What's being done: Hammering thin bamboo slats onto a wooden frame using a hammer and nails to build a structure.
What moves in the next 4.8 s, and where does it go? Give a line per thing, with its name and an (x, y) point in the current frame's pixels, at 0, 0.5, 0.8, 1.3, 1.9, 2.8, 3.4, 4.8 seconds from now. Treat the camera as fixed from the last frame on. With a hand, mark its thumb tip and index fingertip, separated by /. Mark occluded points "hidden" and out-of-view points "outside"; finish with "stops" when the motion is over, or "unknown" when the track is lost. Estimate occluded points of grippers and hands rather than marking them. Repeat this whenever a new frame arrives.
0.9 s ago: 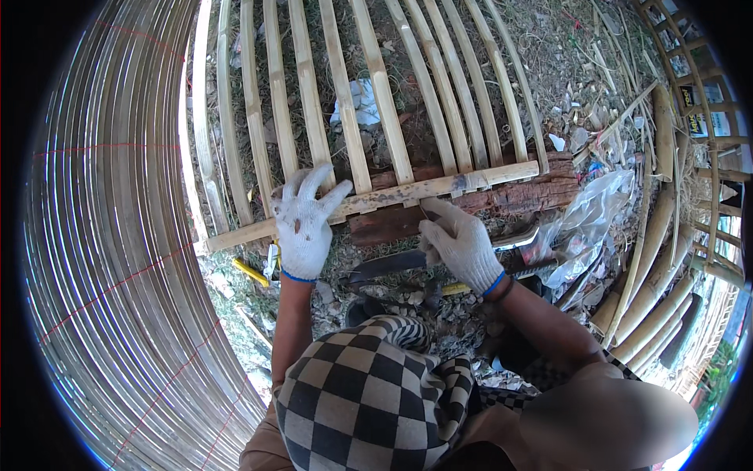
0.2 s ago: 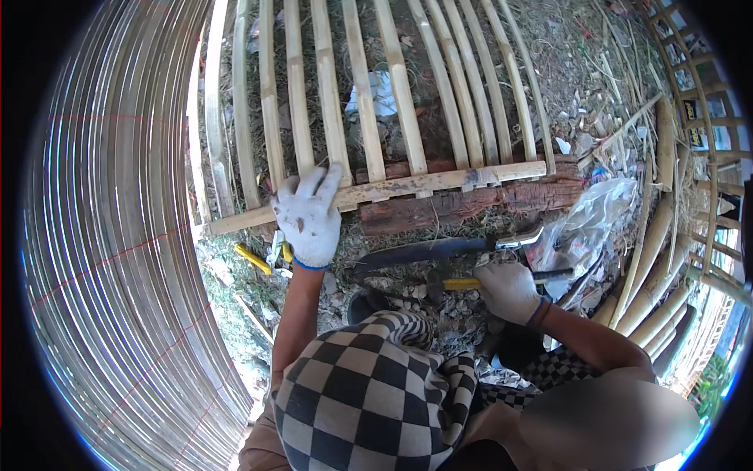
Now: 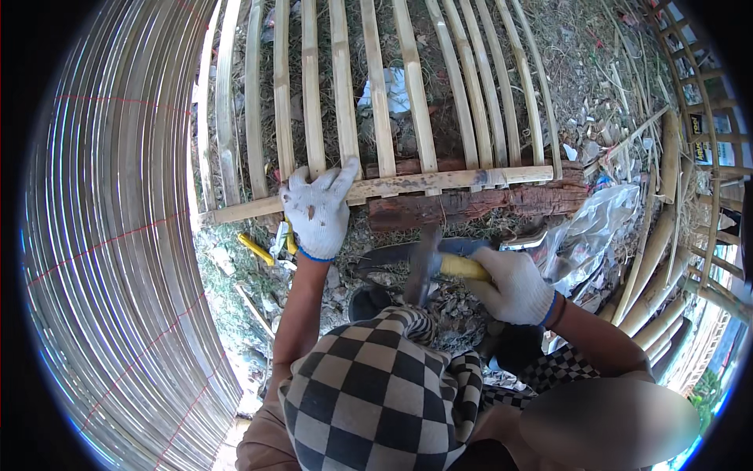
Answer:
yellow-handled hammer: (459, 267) (430, 244) (434, 266) (462, 263) (438, 276) stops
bamboo slat frame with crossbar: (381, 125) (381, 125) (381, 125) (381, 125) (378, 118) (370, 117) (363, 117) (354, 119)
left hand: (331, 191)/(352, 160) (337, 192)/(359, 154) (335, 192)/(358, 156) (328, 193)/(350, 156) (325, 195)/(350, 158) (318, 193)/(342, 161) (309, 195)/(331, 161) (301, 197)/(323, 163)
right hand: (471, 286)/(476, 269) (426, 261)/(440, 257) (435, 280)/(454, 270) (453, 279)/(459, 283) (440, 193)/(431, 199) (416, 198)/(415, 209) (421, 196)/(415, 200) (397, 205)/(394, 175)

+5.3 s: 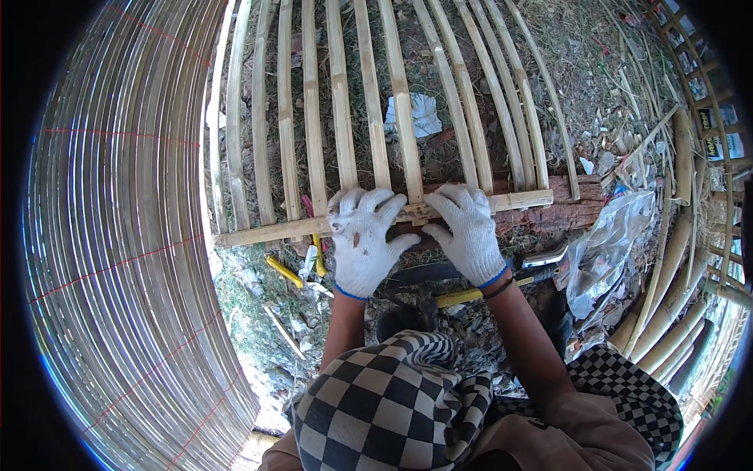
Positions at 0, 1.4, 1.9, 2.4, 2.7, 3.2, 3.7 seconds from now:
left hand: (406, 238)/(403, 199) (416, 231)/(404, 204) (414, 228)/(401, 207) (415, 229)/(403, 207) (422, 234)/(403, 190) (429, 221)/(406, 198) (418, 229)/(394, 194)
right hand: (429, 227)/(430, 197) (430, 228)/(431, 197) (429, 227)/(429, 195) (493, 237)/(501, 208) (600, 303)/(600, 292) (588, 272)/(588, 263) (580, 260)/(580, 253)

